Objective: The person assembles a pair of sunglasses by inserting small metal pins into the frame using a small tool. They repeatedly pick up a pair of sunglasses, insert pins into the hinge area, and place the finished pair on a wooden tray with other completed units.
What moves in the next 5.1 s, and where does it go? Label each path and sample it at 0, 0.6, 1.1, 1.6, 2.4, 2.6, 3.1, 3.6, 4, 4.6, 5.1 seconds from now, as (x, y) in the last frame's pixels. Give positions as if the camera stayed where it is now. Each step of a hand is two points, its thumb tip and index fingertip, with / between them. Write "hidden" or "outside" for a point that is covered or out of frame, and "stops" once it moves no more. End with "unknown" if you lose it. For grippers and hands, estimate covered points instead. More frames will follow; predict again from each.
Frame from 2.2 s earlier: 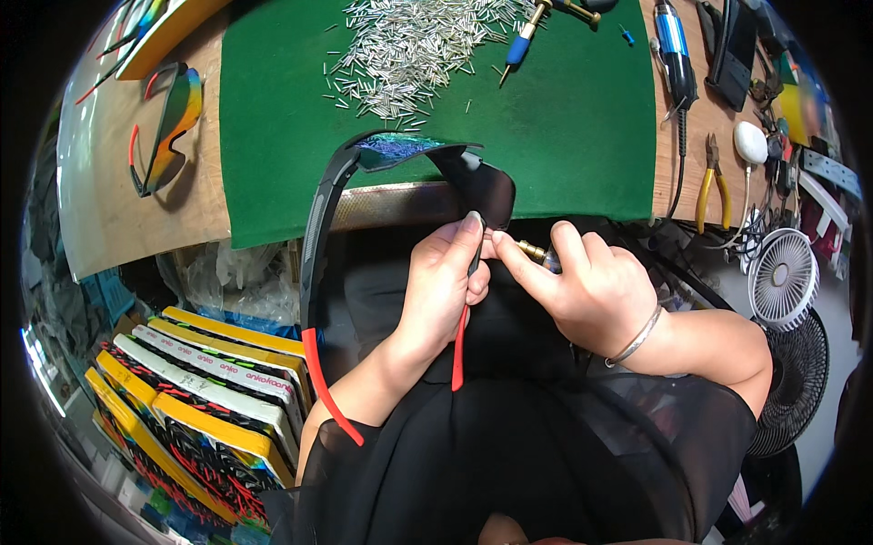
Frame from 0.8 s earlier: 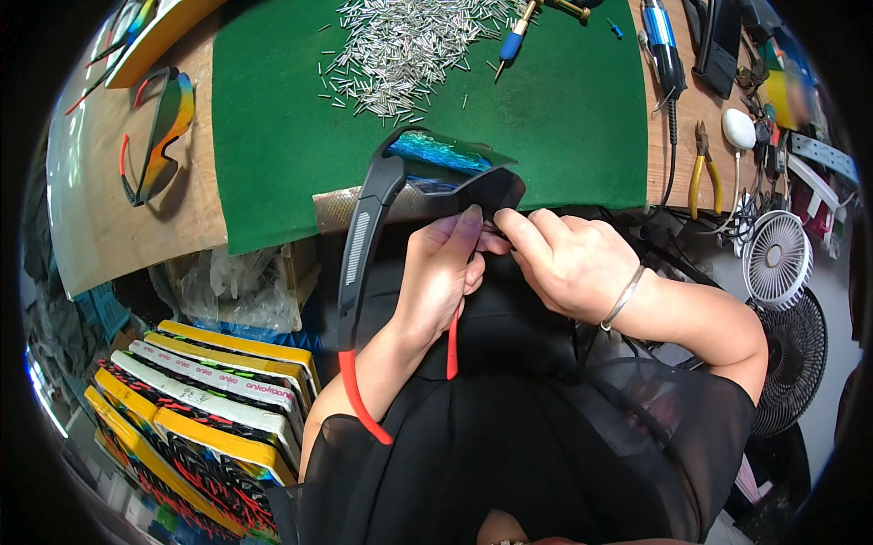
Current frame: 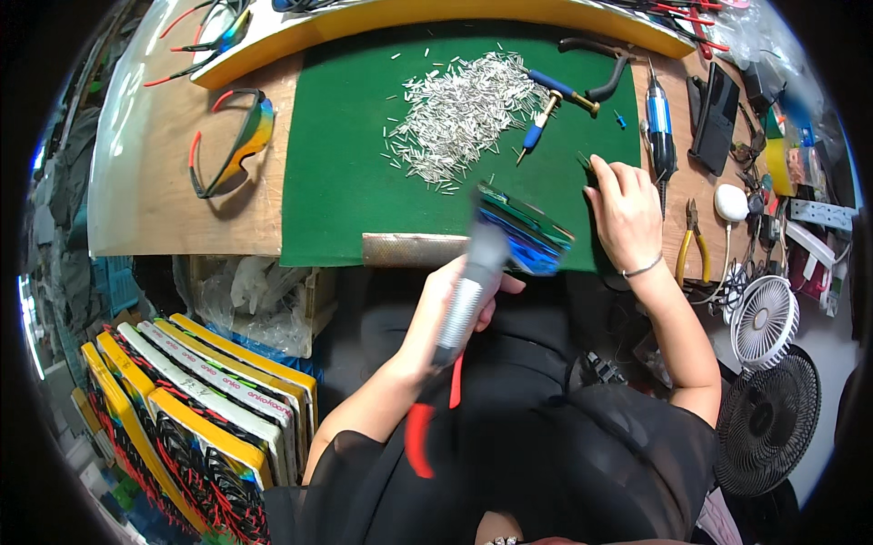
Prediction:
black sunglasses with mirrored lens and red tips: (511, 234) (491, 204) (218, 251) (185, 210) (195, 199) stops
black sunglasses with mirrored lens and red tips: (243, 143) (243, 143) (237, 161) (398, 160) (427, 260) (430, 294) (488, 336) (508, 290) (518, 247) (421, 218) (423, 233)
green corded rotary tool: (592, 174) (618, 198) stops
blue and brass pin tool: (537, 128) (537, 128) (537, 128) (537, 128) (537, 128) (537, 128) (537, 128) (537, 128) (537, 128) (526, 135) (538, 272)
left hand: (495, 269)/(508, 269) (478, 272)/(489, 260) (259, 281)/(255, 260) (214, 203)/(207, 205) (391, 213)/(381, 175) (408, 219)/(413, 190) (502, 275)/(507, 244) (494, 296)/(511, 295) (485, 282)/(492, 301) (481, 271)/(502, 278) (484, 268)/(504, 280)
right hand: (592, 196)/(601, 159) (494, 216)/(484, 208) (274, 129)/(260, 116) (462, 174)/(458, 158) (510, 282)/(501, 268) (542, 333)/(516, 321) (534, 216)/(527, 205) (536, 211)/(535, 196) (563, 248)/(513, 161) (544, 135)/(543, 128) (548, 279)/(544, 268)

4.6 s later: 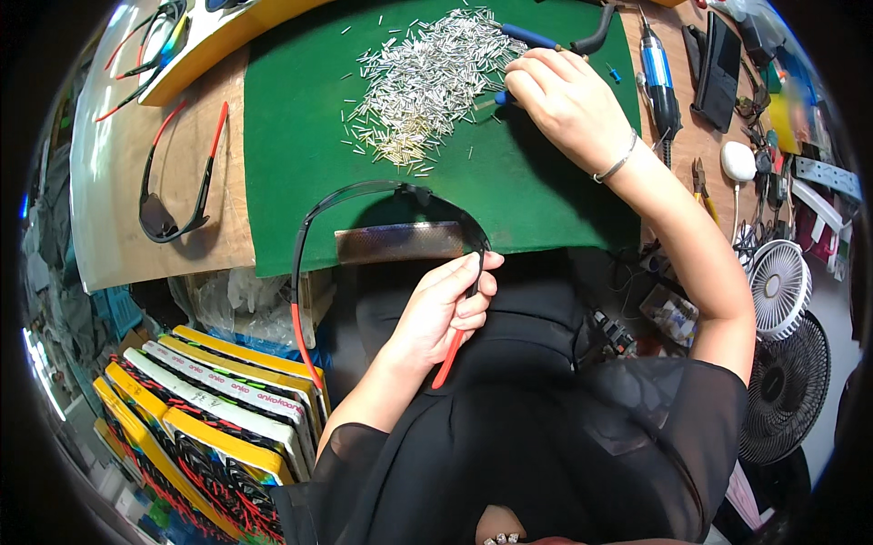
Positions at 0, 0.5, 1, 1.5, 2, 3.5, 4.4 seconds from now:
black sunglasses with mirrored lens and red tips: (396, 204) (401, 220) (403, 220) (411, 224) (407, 228) (447, 238) (455, 224)
blue and brass pin tool: (505, 98) (532, 252) (524, 252) (518, 252) (516, 252) (528, 269) (525, 270)
right hand: (526, 96)/(524, 88) (545, 259)/(539, 247) (534, 256)/(529, 247) (523, 260)/(529, 250) (523, 262)/(538, 251) (525, 267)/(539, 266) (519, 273)/(531, 262)

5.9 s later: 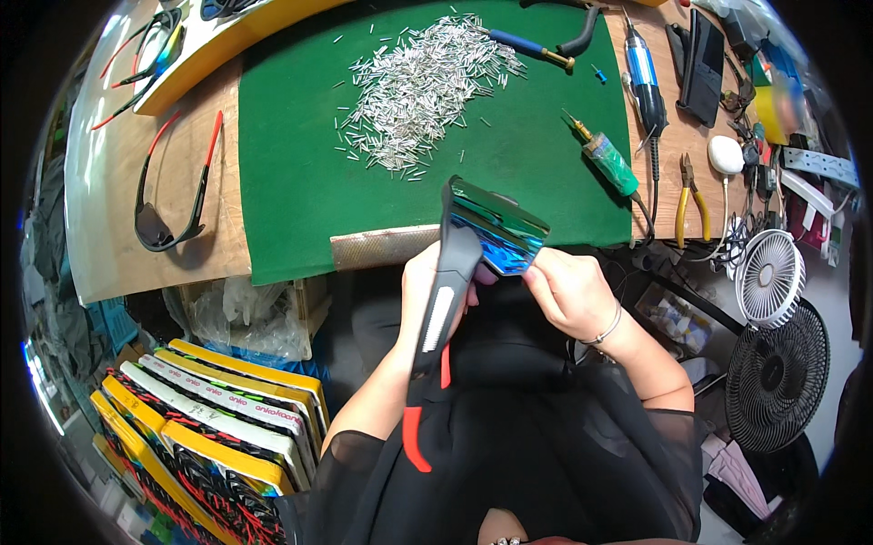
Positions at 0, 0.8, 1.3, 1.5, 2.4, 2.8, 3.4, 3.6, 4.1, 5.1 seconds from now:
black sunglasses with mirrored lens and red tips: (488, 229) (491, 232) (486, 230) (493, 232) (495, 234) (499, 231) (492, 230) (460, 235) (415, 248) (435, 282)
blue and brass pin tool: hidden hidden (535, 273) hidden hidden hidden (537, 274) (564, 206) (519, 119) (519, 119)
yellow-handled pliers: (690, 196) (690, 196) (690, 196) (690, 196) (690, 196) (690, 196) (690, 196) (690, 196) (690, 192) (525, 315)
left hand: (472, 253)/(482, 261) (471, 249)/(478, 260) (473, 247)/(480, 258) (473, 247)/(480, 258) (475, 249)/(480, 258) (481, 255)/(488, 260) (470, 255)/(483, 259) (464, 252)/(478, 269) (460, 251)/(475, 276) (434, 265)/(457, 274)
right hand: (520, 282)/(527, 263) (518, 281)/(524, 260) (521, 280)/(532, 253) (517, 281)/(525, 259) (517, 286)/(527, 258) (518, 285)/(527, 264) (525, 286)/(537, 259) (561, 223)/(563, 199) (665, 179)/(681, 179) (510, 327)/(510, 291)

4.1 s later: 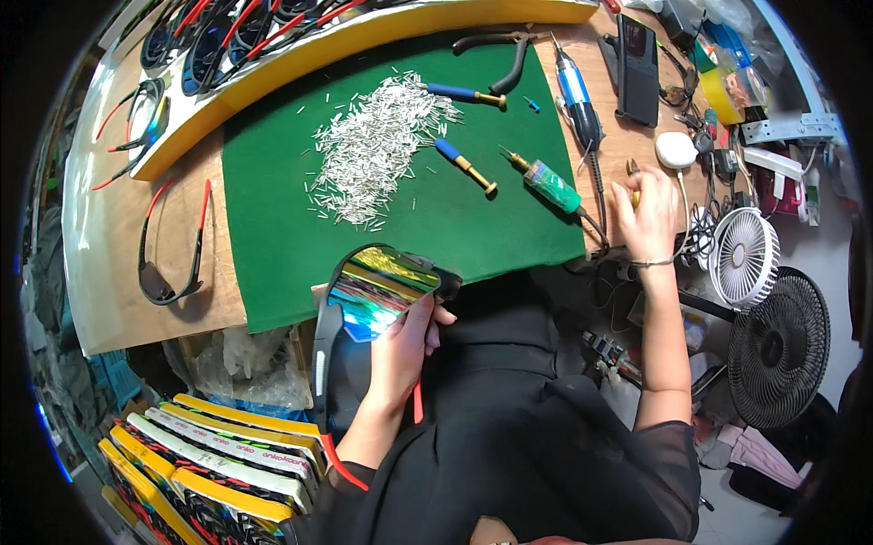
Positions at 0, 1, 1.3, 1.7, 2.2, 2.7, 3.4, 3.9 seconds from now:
black sunglasses with mirrored lens and red tips: (382, 290) (405, 319) (425, 314) (425, 314) (418, 335) (460, 370) (381, 294) (457, 290)
yellow-handled pliers: (636, 193) (485, 337) (486, 336) (484, 333) (487, 335) (518, 348) (640, 188) (623, 198)
left hand: (422, 288)/(439, 309) (401, 303)/(424, 309) (405, 325)/(415, 310) (406, 322)/(416, 309) (401, 309)/(411, 312) (395, 321)/(406, 310) (420, 292)/(437, 309) (443, 310)/(448, 309)
right hand: (610, 188)/(627, 184) (477, 351)/(472, 319) (473, 347)/(468, 314) (470, 346)/(465, 314) (468, 351)/(465, 328) (492, 361)/(485, 351) (632, 195)/(654, 176) (464, 287)/(452, 258)

